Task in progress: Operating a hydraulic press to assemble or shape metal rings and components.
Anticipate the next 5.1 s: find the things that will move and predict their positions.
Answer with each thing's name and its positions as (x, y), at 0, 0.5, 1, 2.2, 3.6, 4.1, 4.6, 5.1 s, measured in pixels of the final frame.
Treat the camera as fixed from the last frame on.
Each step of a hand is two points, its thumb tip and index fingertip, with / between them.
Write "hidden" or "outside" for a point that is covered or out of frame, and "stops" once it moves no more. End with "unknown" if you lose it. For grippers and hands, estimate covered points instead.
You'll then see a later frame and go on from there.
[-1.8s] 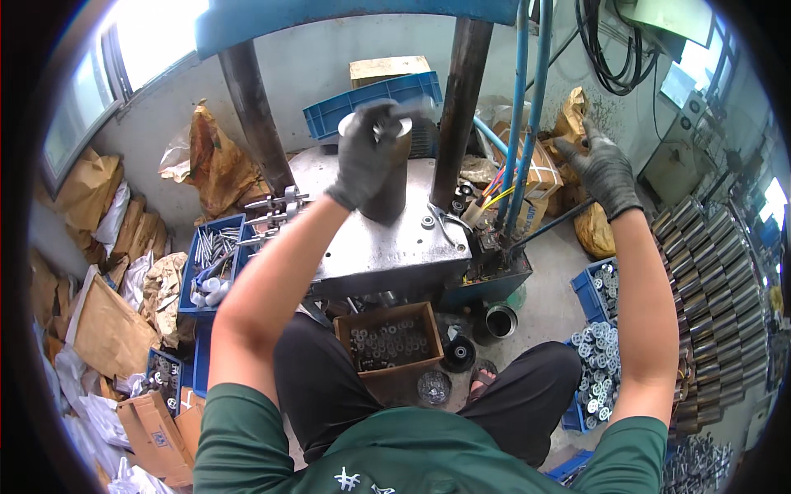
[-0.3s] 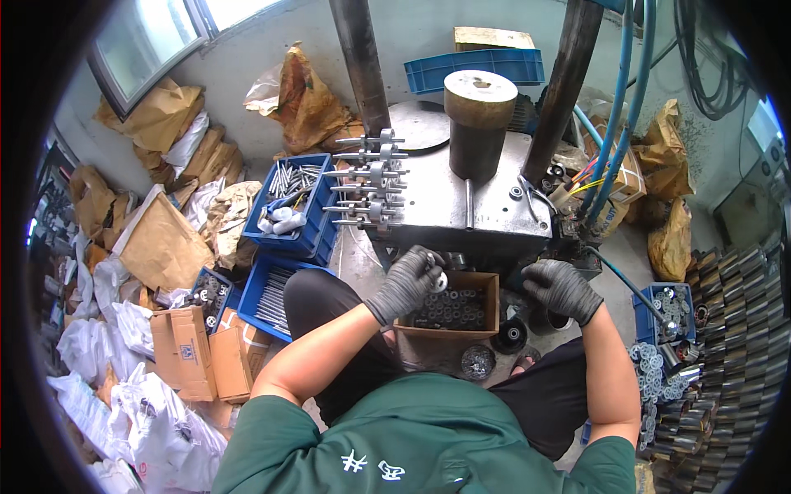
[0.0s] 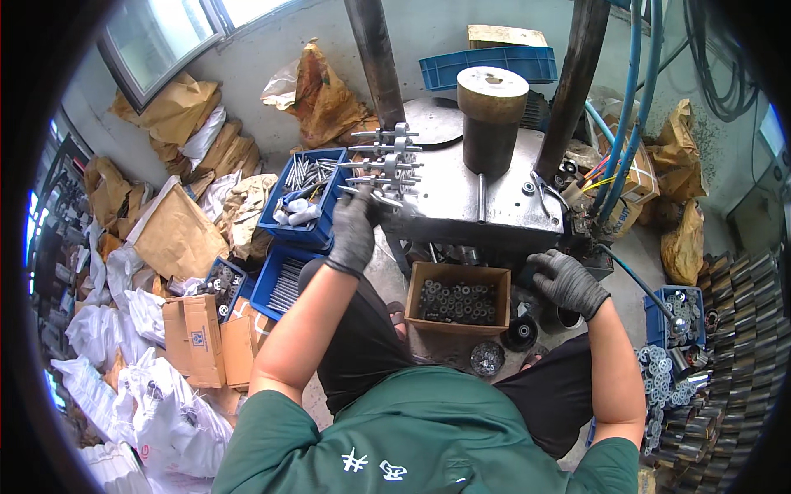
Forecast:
steel shaft with gear rotor: (388, 203) (380, 180) stops
left hand: (369, 188)/(375, 190) (333, 191)/(338, 194) (481, 235)/(486, 227) (531, 264)/(535, 255) (522, 277)/(524, 268) (512, 284)/(512, 276) (528, 271)/(529, 276) (521, 234)/(534, 238)
right hand: (539, 277)/(533, 261) (566, 262)/(549, 247) (551, 284)/(549, 274) (510, 375)/(507, 372) (497, 360)/(495, 355) (502, 367)/(498, 363) (524, 339)/(518, 338) (538, 241)/(533, 235)

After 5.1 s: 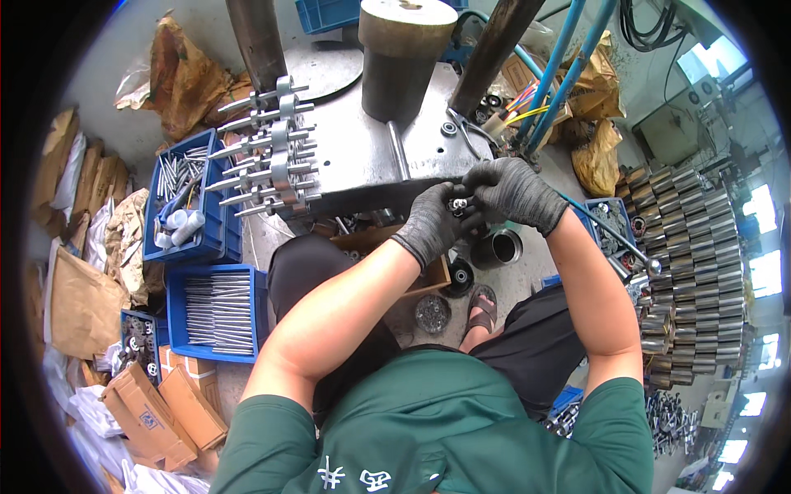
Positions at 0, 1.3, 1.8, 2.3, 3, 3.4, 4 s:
bent-nose circlip pliers: (465, 127) (482, 114) (499, 141) (489, 165) (486, 169) (489, 167) (500, 160)
handful of small retaining rings: (459, 205) (418, 170) (435, 179) (452, 187) (459, 190) (457, 193) (443, 190)
left hand: (454, 186)/(468, 187) (421, 151)/(432, 148) (429, 155)/(436, 149) (454, 170)/(452, 169) (457, 183)/(459, 180) (456, 175)/(463, 179) (448, 169)/(453, 173)
right hand: (480, 192)/(471, 186) (496, 120)/(487, 112) (509, 160)/(489, 154) (479, 178)/(481, 163) (476, 184)/(478, 172) (477, 183)/(476, 167) (496, 167)/(483, 162)

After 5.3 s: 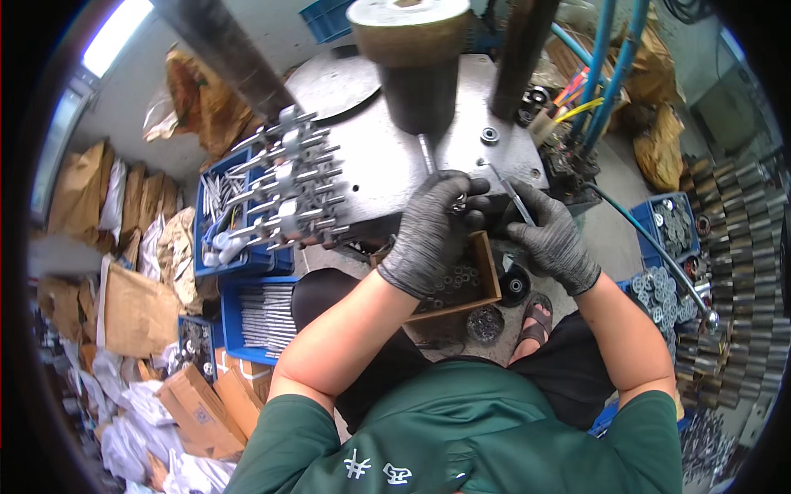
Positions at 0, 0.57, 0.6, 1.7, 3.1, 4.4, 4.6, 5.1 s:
bent-nose circlip pliers: (512, 194) (390, 252) (389, 249) (380, 248) (526, 176) (539, 167) (532, 174) (497, 184)
handful of small retaining rings: (459, 204) hidden hidden hidden (489, 218) (477, 236) (477, 233) (449, 210)
left hand: (464, 186)/(468, 179) (469, 200)/(476, 187) (470, 202)/(477, 188) (463, 192)/(477, 185) (489, 214)/(494, 203) (489, 214)/(498, 207) (486, 208)/(496, 207) (458, 185)/(462, 184)
right hand: (511, 227)/(500, 187) (393, 259)/(384, 233) (393, 259)/(383, 234) (386, 272)/(378, 243) (507, 210)/(507, 188) (516, 206)/(516, 172) (512, 213)/(509, 178) (517, 231)/(509, 174)

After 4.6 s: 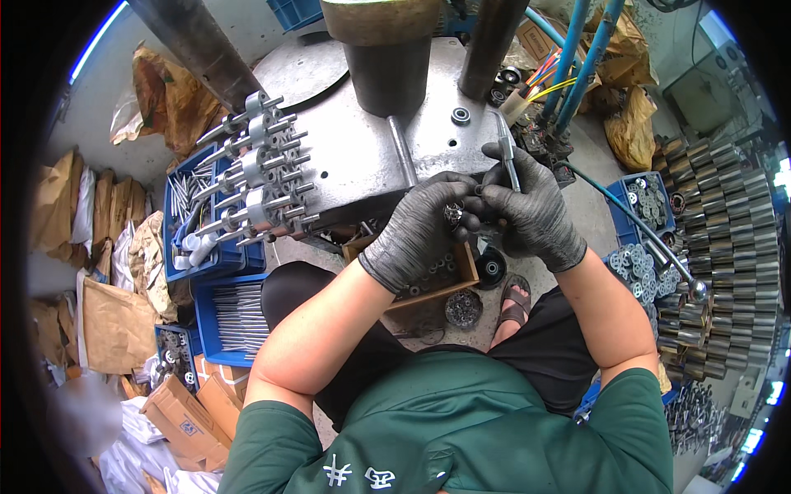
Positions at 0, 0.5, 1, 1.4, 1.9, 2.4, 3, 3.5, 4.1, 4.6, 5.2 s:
bent-nose circlip pliers: (508, 151) (472, 163) (466, 174) (469, 169) (362, 227) (353, 226) (343, 233) (455, 186) (485, 186) (481, 185) (466, 194)
handful of small retaining rings: (454, 214) (422, 191) (417, 184) (422, 186) hidden hidden hidden hidden (425, 195) (426, 199) hidden
left hand: (462, 187)/(471, 186) (431, 166)/(435, 165) (421, 161)/(423, 158) (423, 165)/(426, 155) (443, 170)/(451, 159) (437, 169)/(448, 168) (434, 168)/(438, 163) (410, 157)/(422, 156) (431, 167)/(434, 169) (434, 168)/(434, 175) (414, 177)/(420, 179)
right hand: (489, 191)/(484, 157) (494, 210)/(484, 151) (507, 204)/(480, 165) (474, 211)/(462, 179) (371, 241)/(361, 217) (358, 253)/(352, 222) (359, 238)/(338, 230) (452, 219)/(445, 182) (502, 224)/(500, 175) (497, 225)/(494, 174) (493, 222)/(480, 183)

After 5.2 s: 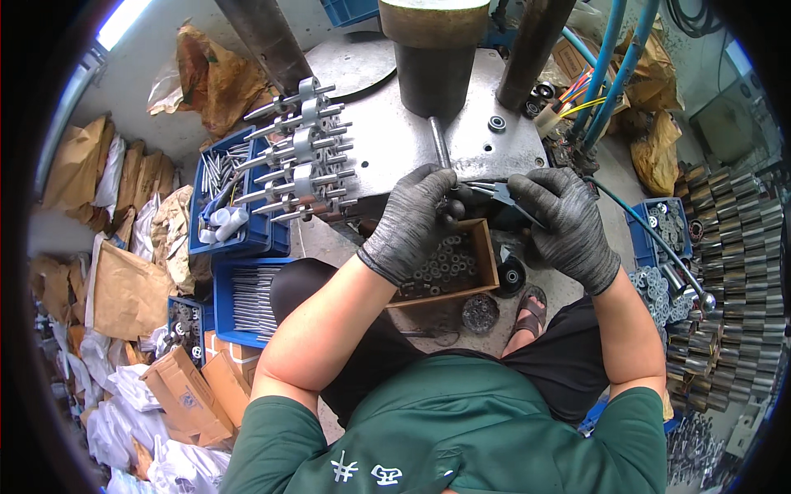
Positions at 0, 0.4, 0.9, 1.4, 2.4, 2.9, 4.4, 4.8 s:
bent-nose circlip pliers: (501, 193) (492, 199) (491, 201) (489, 202) (380, 201) (375, 201) (532, 212) (534, 212)
left hand: (453, 174)/(458, 177) (448, 181)/(453, 186) (444, 183)/(449, 186) (445, 182)/(448, 186) (458, 219)/(473, 219) (468, 230)/(482, 230) (503, 243)/(499, 237) (511, 249)/(511, 245)
right hand: (523, 222)/(515, 183) (518, 219)/(505, 190) (517, 222)/(504, 192) (518, 222)/(501, 192) (387, 237)/(380, 193) (385, 237)/(375, 193) (519, 247)/(520, 226) (521, 250)/(523, 228)

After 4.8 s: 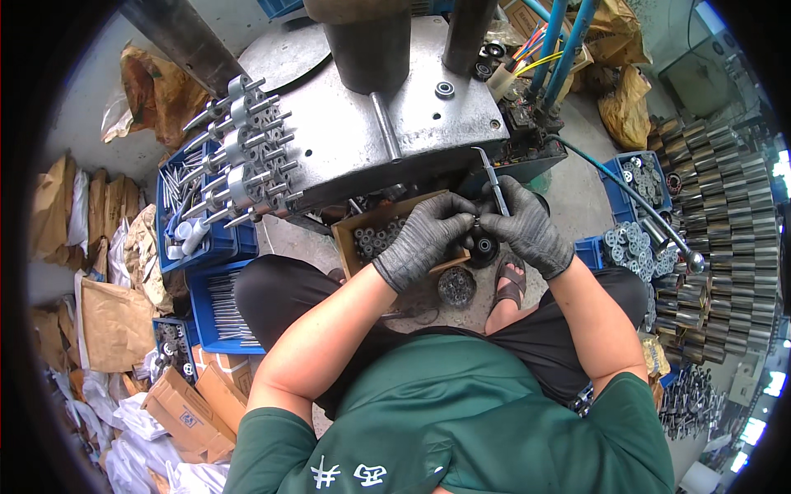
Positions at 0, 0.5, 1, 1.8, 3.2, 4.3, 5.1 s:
bent-nose circlip pliers: (493, 178) (498, 170) (493, 172) (460, 194) (318, 163) (304, 167) (425, 125)
left hand: (472, 220)/(473, 216) (470, 215)/(474, 209) (464, 211)/(466, 213) (422, 180)/(422, 181) (440, 203)/(455, 204) (454, 209)/(454, 209) (430, 179)/(433, 173)
right hand: (483, 220)/(483, 196) (487, 210)/(482, 192) (477, 213)/(480, 188) (487, 216)/(471, 182) (325, 192)/(311, 150) (307, 198)/(297, 152) (424, 189)/(420, 124)

